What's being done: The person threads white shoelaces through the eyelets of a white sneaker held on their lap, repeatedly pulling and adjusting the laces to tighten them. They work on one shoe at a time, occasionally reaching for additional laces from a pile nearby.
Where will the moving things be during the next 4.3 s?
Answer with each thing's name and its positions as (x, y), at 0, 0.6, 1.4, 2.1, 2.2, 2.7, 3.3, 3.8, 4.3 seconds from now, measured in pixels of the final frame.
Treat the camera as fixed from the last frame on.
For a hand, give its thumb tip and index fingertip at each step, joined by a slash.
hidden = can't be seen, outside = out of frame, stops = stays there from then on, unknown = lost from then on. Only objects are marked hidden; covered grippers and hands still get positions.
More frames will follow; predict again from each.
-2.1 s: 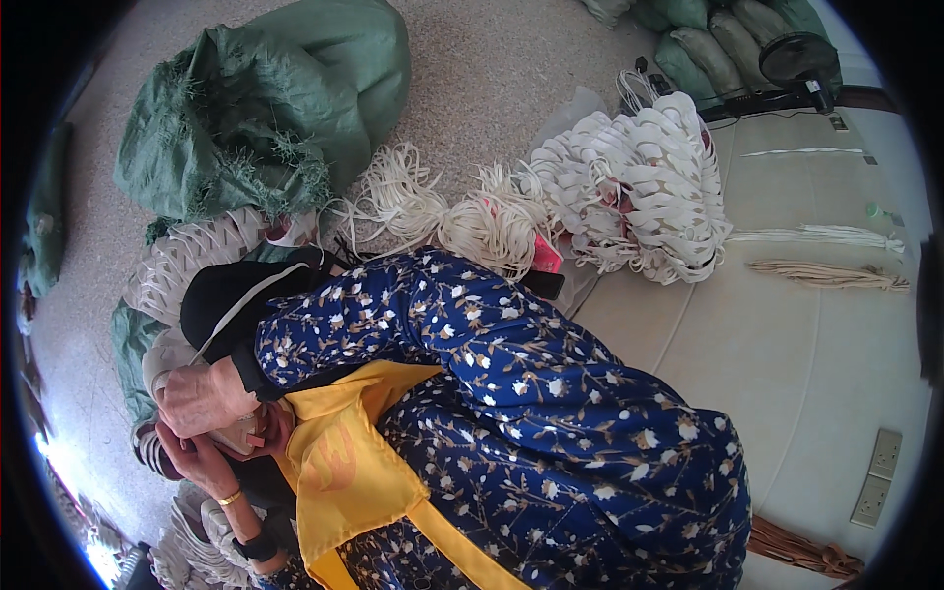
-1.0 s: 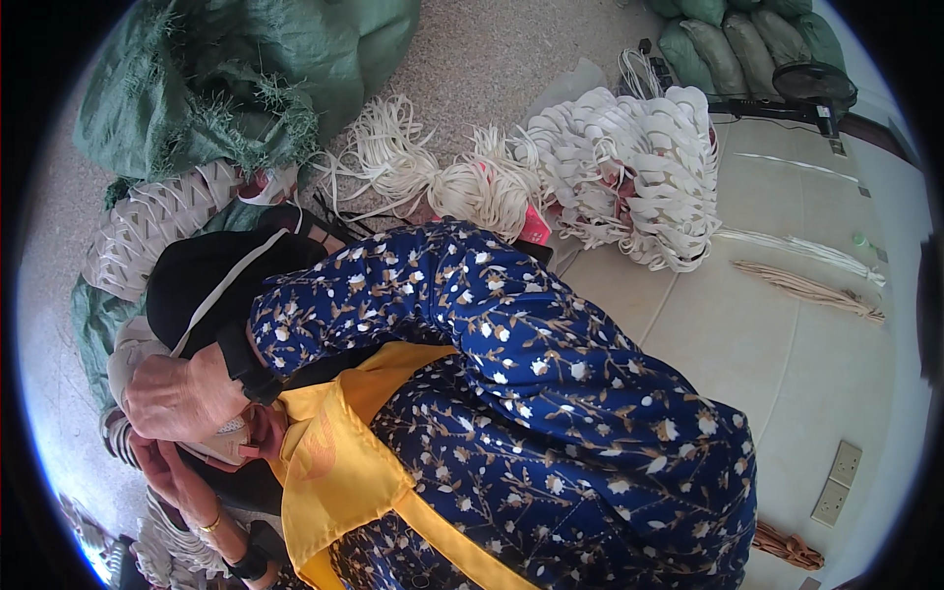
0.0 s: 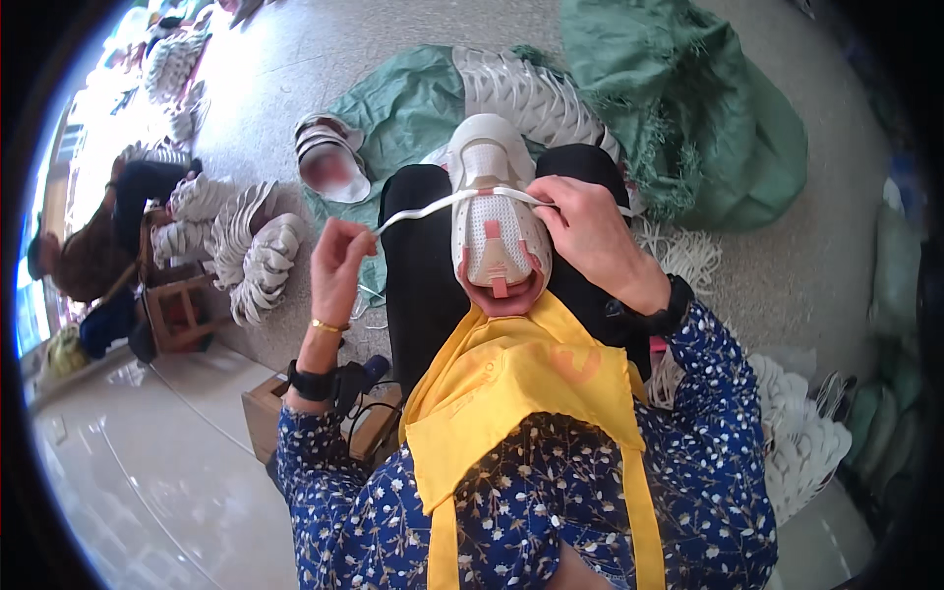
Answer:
left hand: (365, 231)/(361, 231) (423, 206)/(419, 201) (370, 210)/(373, 203) (191, 296)/(193, 300) (186, 302)/(188, 306) (184, 315)/(185, 321) (190, 312)/(191, 317) (232, 284)/(232, 287) (448, 235)/(441, 235)
right hand: (540, 205)/(534, 192) (563, 183)/(559, 173) (680, 192)/(673, 181) (756, 213)/(748, 201) (763, 215)/(756, 203) (800, 237)/(795, 227) (809, 244)/(805, 244) (778, 213)/(771, 213) (555, 199)/(551, 185)

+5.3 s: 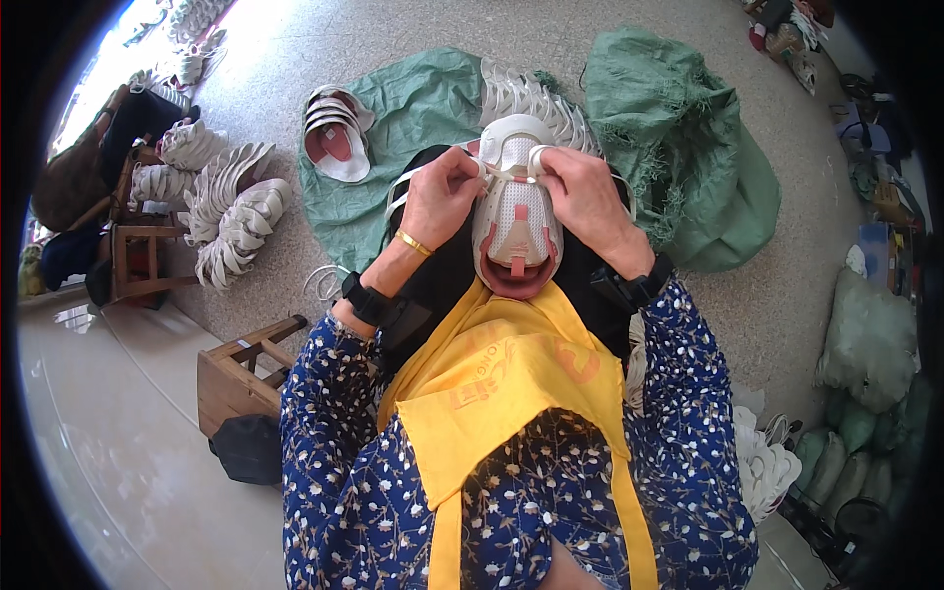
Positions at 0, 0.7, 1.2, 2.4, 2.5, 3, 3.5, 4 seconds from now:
flat white shoelace: (513, 177) (517, 177) (517, 177) (522, 177) (522, 177) (525, 160) (539, 168) (547, 171)
left hand: (476, 181)/(470, 179) (489, 167)/(485, 169) (487, 174)/(481, 173) (500, 178)/(483, 172) (500, 179)/(485, 173) (534, 188)/(531, 182) (540, 194)/(535, 184) (541, 196)/(537, 187)
right hand: (548, 169)/(549, 166) (542, 176)/(546, 172) (543, 176)/(546, 172) (541, 199)/(553, 179) (542, 201)/(553, 180) (547, 192)/(551, 184) (558, 193)/(552, 181) (556, 190)/(555, 182)

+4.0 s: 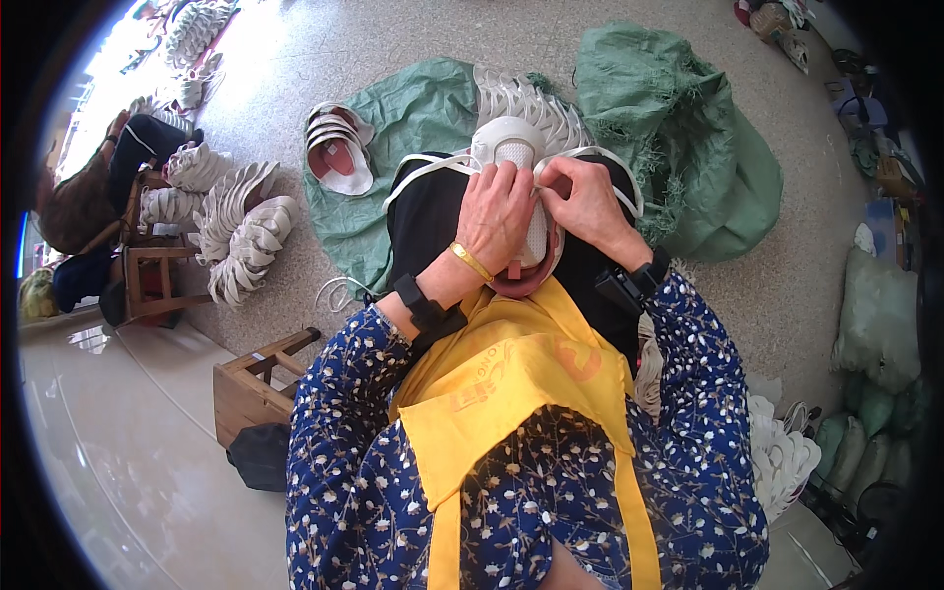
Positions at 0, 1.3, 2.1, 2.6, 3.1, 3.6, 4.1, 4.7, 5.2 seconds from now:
flat white shoelace: (535, 171) (507, 176) (501, 171) (531, 201) (571, 175) (578, 171) (570, 185) (506, 161) (534, 144)
left hand: (532, 196)/(526, 187) (486, 196)/(484, 169) (487, 192)/(490, 169) (486, 186)/(489, 171) (553, 188)/(545, 178) (572, 169)/(573, 172) (568, 170)/(563, 171) (526, 200)/(523, 150) (520, 192)/(515, 154)
right hand: (546, 188)/(545, 181) (516, 196)/(526, 198) (498, 181)/(513, 185) (610, 283)/(626, 293) (610, 169)/(603, 150) (582, 145)/(577, 143) (569, 152)/(568, 148) (504, 76)/(509, 89) unknown

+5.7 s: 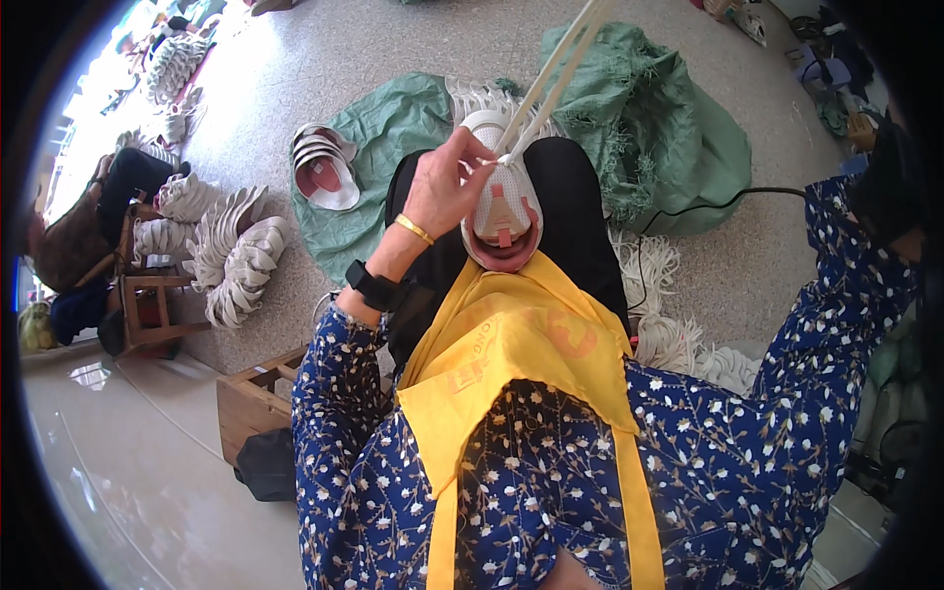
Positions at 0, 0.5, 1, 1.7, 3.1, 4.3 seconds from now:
flat white shoelace: (528, 118) (539, 172) (497, 171) (491, 166) (491, 172) (489, 177)
left hand: (484, 168)/(481, 152) (452, 232)/(427, 217) (329, 235)/(317, 235) (464, 164)/(463, 163) (474, 175)/(467, 168) (444, 201)/(432, 195)

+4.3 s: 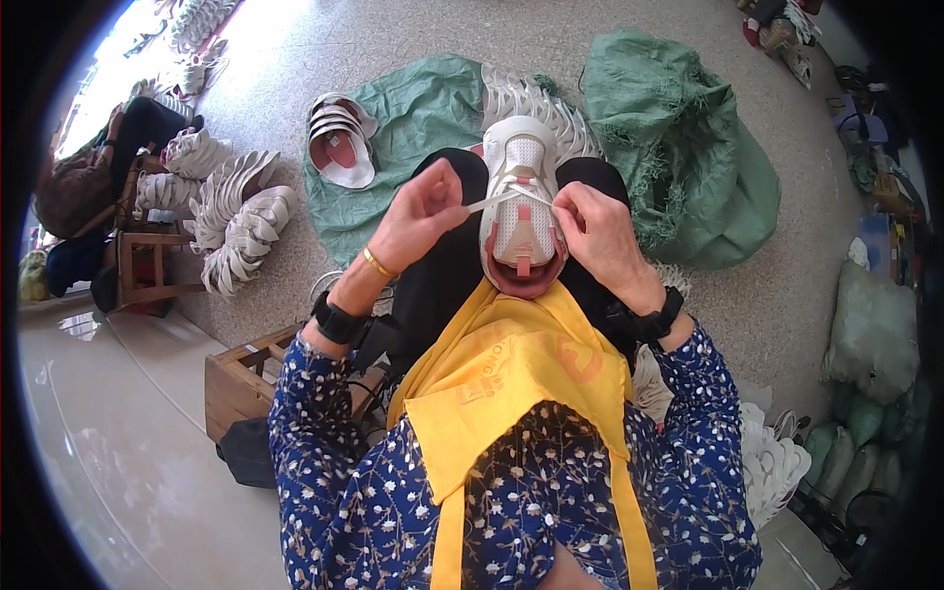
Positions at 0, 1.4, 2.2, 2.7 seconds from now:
left hand: (467, 210)/(455, 201) (227, 253)/(225, 258) (201, 220)/(198, 226) (434, 253)/(425, 253)
right hand: (560, 210)/(563, 205) (755, 289)/(753, 287) (739, 261)/(737, 267) (625, 243)/(619, 241)

